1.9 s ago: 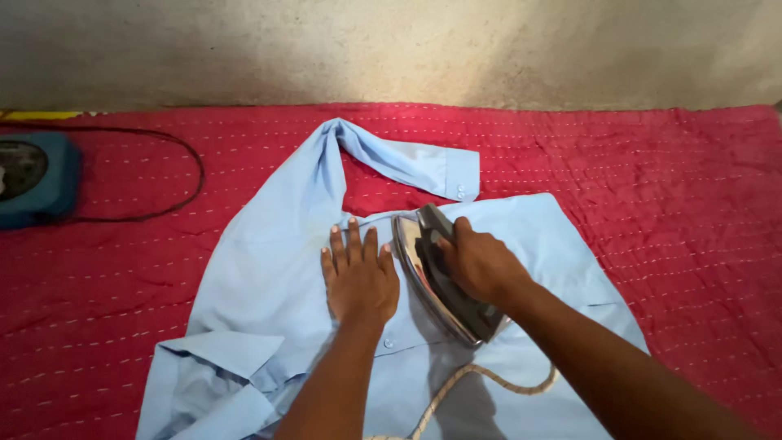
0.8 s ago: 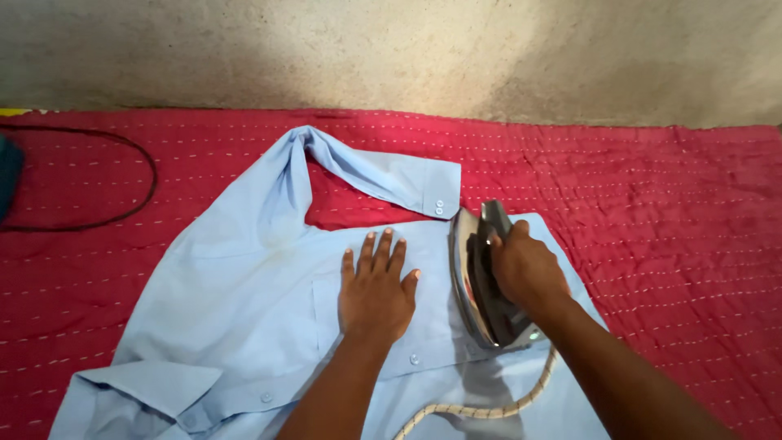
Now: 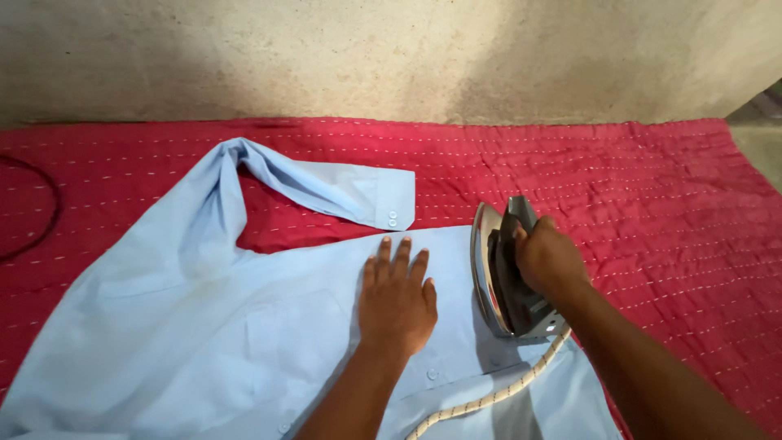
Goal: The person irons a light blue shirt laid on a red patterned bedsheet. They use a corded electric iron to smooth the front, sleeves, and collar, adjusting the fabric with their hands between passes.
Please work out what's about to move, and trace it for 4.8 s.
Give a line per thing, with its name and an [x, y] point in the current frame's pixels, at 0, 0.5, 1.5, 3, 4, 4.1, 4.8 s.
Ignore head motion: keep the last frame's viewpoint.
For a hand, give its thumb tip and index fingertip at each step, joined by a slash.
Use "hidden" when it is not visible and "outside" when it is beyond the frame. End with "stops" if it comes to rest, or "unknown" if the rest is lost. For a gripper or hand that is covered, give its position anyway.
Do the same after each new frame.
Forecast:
grey and chrome electric iron: [513, 271] [564, 288] [457, 275] [587, 260] [406, 280] [399, 275] [330, 281]
light blue shirt: [312, 367] [312, 367] [312, 367] [312, 367] [302, 367] [300, 367] [295, 367]
white braided power cord: [446, 414] [489, 414] [516, 397] [537, 407] [502, 388] [496, 392] [462, 391]
left hand: [431, 280]/[423, 248] [439, 274]/[426, 237] [341, 225]/[341, 217] [369, 257]/[348, 229] [256, 271]/[271, 247] [246, 253]/[263, 231] [214, 256]/[236, 235]
right hand: [517, 227]/[542, 236] [573, 251]/[596, 258] [442, 239]/[460, 243] [589, 209]/[594, 236] [392, 249]/[418, 252] [379, 247]/[410, 250] [303, 249]/[343, 260]

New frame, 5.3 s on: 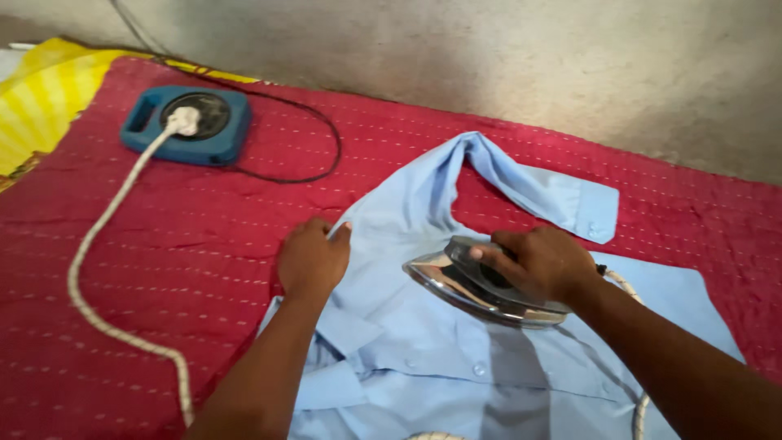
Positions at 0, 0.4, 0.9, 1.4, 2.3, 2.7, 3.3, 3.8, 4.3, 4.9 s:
grey and chrome electric iron: [486, 284] [445, 275] [408, 279] [380, 294] [407, 276] [350, 308] [328, 338] [293, 338] [350, 259] [473, 335]
light blue shirt: [477, 342] [469, 354] [467, 356] [470, 355] [466, 381] [466, 401] [481, 387] [469, 384] [489, 376] [519, 437]
left hand: [346, 228]/[326, 231] [340, 229]/[325, 239] [322, 276]/[307, 279] [307, 286]/[299, 285] [289, 311]/[283, 304] [263, 327]/[253, 321] [256, 318]/[262, 313] [222, 309]/[228, 318] [288, 419]/[290, 370] [357, 437]/[343, 403]
right hand: [476, 249]/[504, 259] [427, 235]/[455, 253] [384, 234]/[419, 252] [355, 263]/[392, 266] [384, 219]/[425, 239] [321, 237]/[365, 265] [293, 283]/[343, 291] [260, 281]/[309, 286] [339, 197]/[380, 217] [472, 268]/[506, 288]

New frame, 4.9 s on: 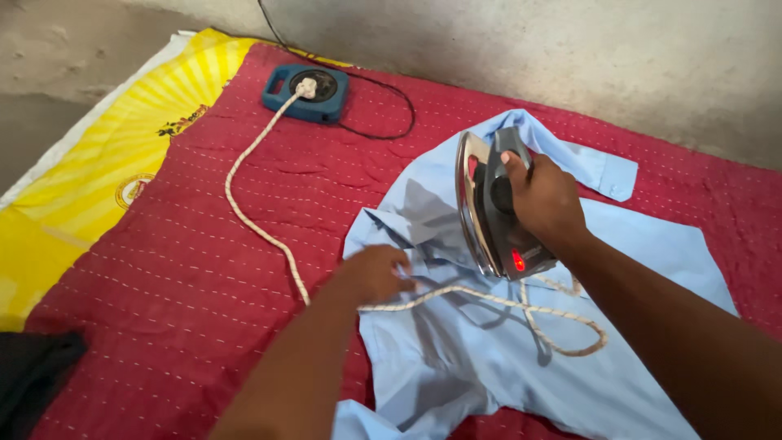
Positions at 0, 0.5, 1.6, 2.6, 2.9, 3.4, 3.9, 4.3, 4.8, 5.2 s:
grey and chrome electric iron: [501, 208] [541, 244] [458, 293] [672, 344] [661, 380] [678, 382] [674, 372] [678, 386] [694, 420] [614, 411]
white braided power cord: [379, 308] [379, 333] [306, 409] [376, 438] [373, 404] stops
left hand: [413, 291]/[402, 274] [371, 327]/[370, 338] [341, 357]/[335, 349] [444, 431]/outside [483, 377]/[481, 359] [595, 425]/[572, 416] [593, 366]/[568, 306] [595, 413]/[545, 321] [546, 423]/[532, 353] [474, 392]/[479, 388]
right hand: [504, 154]/[525, 181] [541, 196]/[561, 221] [431, 219]/[470, 263] [705, 296]/[696, 328] [659, 342]/[670, 352] [666, 360]/[666, 352] [665, 337]/[678, 340] [668, 359]/[680, 365] [676, 397]/[686, 401] [602, 400]/[608, 379]

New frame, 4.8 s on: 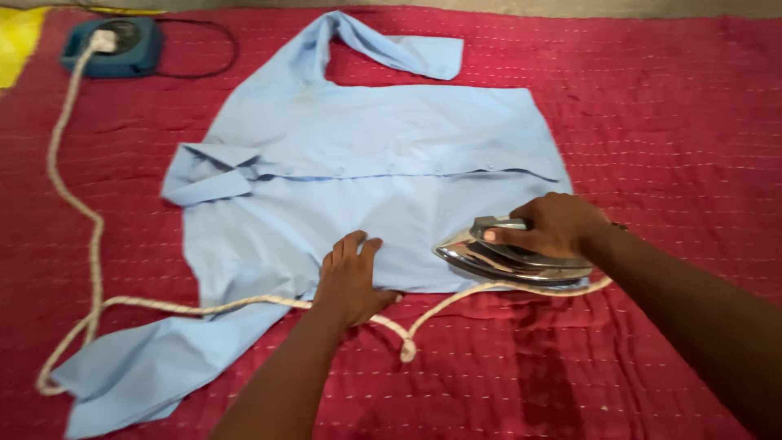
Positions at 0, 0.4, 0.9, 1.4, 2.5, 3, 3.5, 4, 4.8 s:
grey and chrome electric iron: [513, 254] [441, 267] [363, 257] [298, 260] [222, 231] [253, 236] [285, 244] [212, 251] [218, 216]
light blue shirt: [367, 183] [343, 182] [345, 179] [340, 182] [308, 177] [315, 172] [304, 178] [299, 171] [287, 168]
left hand: [397, 299]/[377, 241] [319, 290]/[325, 286] [245, 292]/[234, 317] [200, 261]/[200, 280] [215, 268]/[215, 276] [225, 278]/[221, 285] [190, 279]/[195, 282] [132, 240]/[134, 237] [180, 225]/[167, 210]
right hand: [485, 237]/[515, 242] [414, 258]/[445, 243] [326, 240]/[377, 243] [253, 229]/[317, 236] [174, 209]/[241, 208] [210, 223]/[268, 219] [244, 231]/[295, 226] [161, 244]/[228, 231] [171, 182]/[238, 193]

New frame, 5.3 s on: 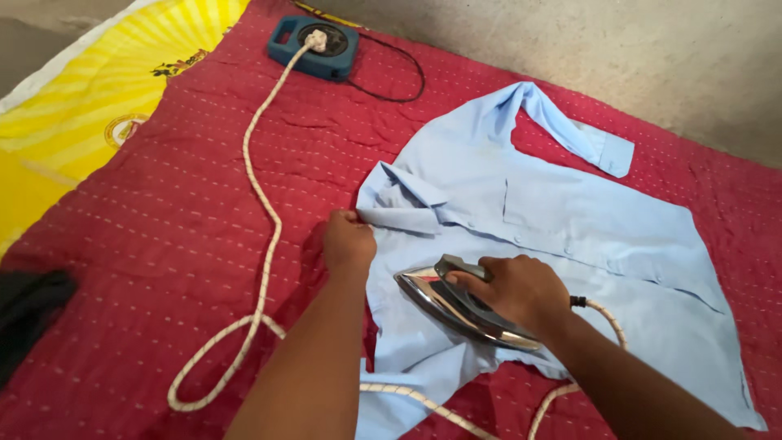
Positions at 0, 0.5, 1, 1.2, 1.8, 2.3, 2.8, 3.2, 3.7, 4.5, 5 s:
grey and chrome electric iron: [470, 303] [460, 291] [526, 321] [543, 317] [482, 258] [481, 258] [488, 282] [541, 317] [521, 264] [538, 316] [568, 276]
light blue shirt: [532, 251] [530, 246] [541, 245] [541, 245] [540, 232] [536, 233] [535, 234] [531, 236] [531, 249] stops
left hand: [368, 226]/[353, 218] [359, 222]/[352, 217] [445, 239]/[445, 214] [444, 245]/[440, 211] [425, 221]/[416, 193] [422, 208]/[416, 210] [419, 207]/[411, 210] [413, 212]/[398, 201] [461, 227]/[450, 204] [450, 237]/[442, 207] [494, 239]/[484, 210]
right hand: [451, 278]/[490, 292] [442, 270]/[475, 282] [520, 289]/[546, 294] [543, 274]/[565, 292] [481, 209]/[498, 228] [481, 210]/[501, 231] [487, 240]/[508, 251] [551, 273]/[565, 293] [523, 216]/[541, 239] [542, 272]/[559, 287] [579, 222]/[590, 251]

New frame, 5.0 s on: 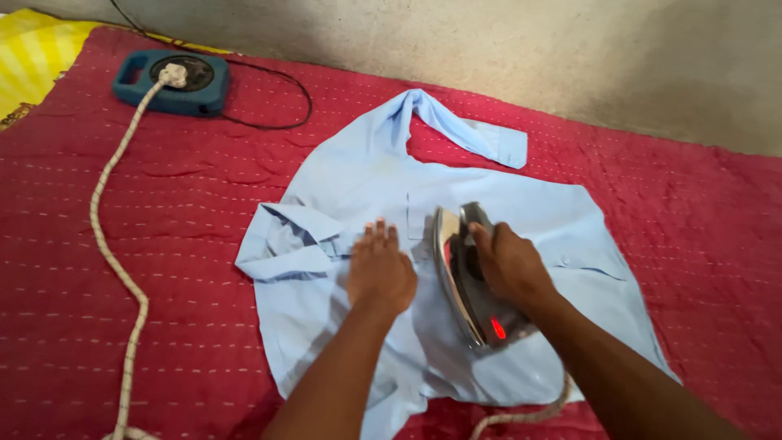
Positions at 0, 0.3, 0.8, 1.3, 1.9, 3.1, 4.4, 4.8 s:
grey and chrome electric iron: [477, 279] [459, 253] [482, 311] [546, 370] [510, 286] [576, 295] [565, 338] [611, 343]
white braided power cord: [134, 433] [134, 433] [134, 433] [134, 433] [486, 421] outside stops
left hand: [403, 254]/[390, 225] [402, 255]/[388, 227] [387, 280]/[378, 241] [388, 294]/[364, 258] [454, 275]/[440, 247] [482, 287]/[467, 259] [498, 294]/[463, 268] [505, 290]/[475, 264]
right hand: [475, 224]/[494, 249] [458, 204]/[477, 222] [474, 261]/[495, 280] [550, 315]/[566, 335] [510, 237]/[524, 257] [579, 241]/[587, 266] [563, 295]/[574, 311] [624, 294]/[625, 311]

